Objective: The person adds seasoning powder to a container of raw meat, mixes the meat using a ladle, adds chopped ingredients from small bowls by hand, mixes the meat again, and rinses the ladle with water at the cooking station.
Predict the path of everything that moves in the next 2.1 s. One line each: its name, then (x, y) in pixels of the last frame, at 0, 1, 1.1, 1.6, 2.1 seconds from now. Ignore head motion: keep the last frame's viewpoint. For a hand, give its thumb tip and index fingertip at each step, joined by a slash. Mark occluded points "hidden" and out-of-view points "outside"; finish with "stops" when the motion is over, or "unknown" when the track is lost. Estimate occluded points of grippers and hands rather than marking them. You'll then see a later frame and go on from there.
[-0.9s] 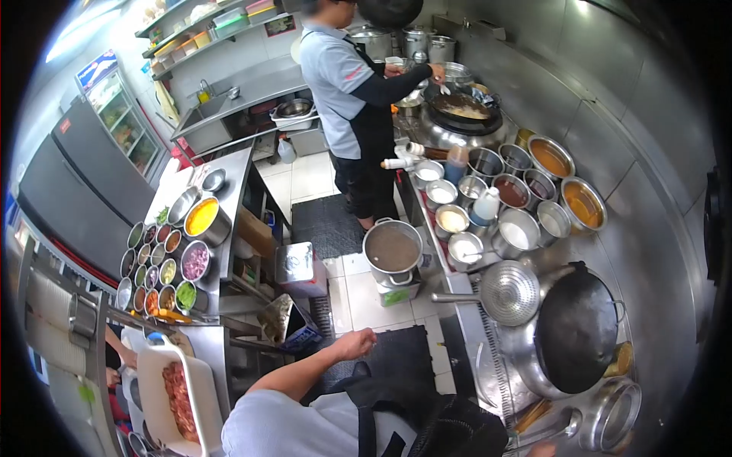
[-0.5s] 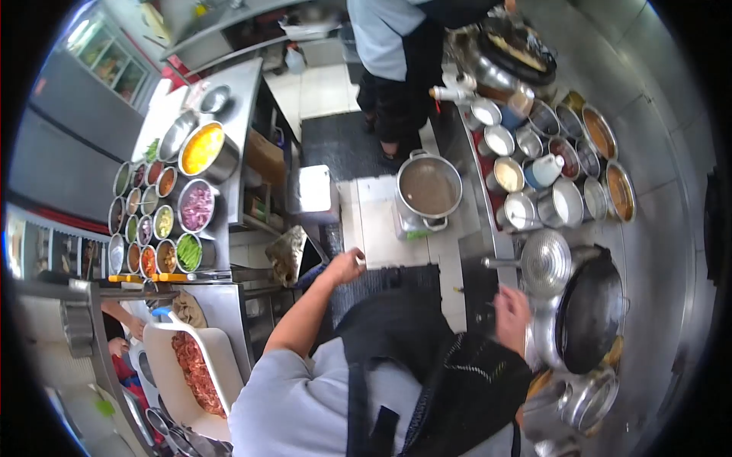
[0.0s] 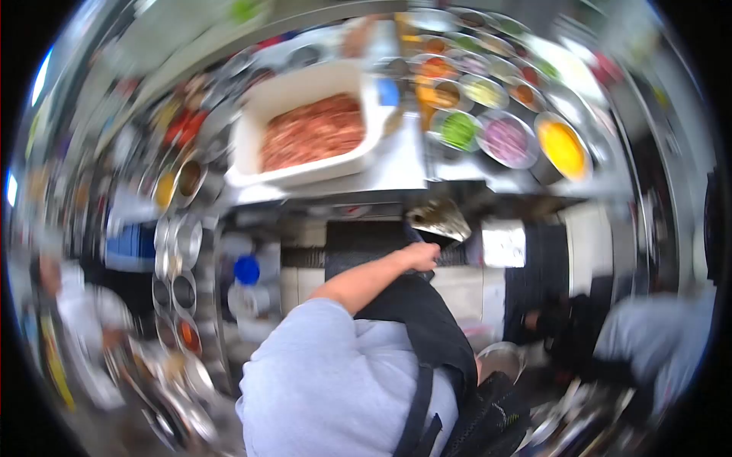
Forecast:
left hand: (432, 266)/(435, 256) (371, 241)/(370, 239) (345, 201)/(347, 201) (481, 257)/(481, 262) (597, 252)/(597, 245)
right hand: (466, 350)/(466, 346) (518, 289)/(514, 289) (521, 313)/(517, 314) (528, 316)/(526, 314) (611, 279)/(608, 277)

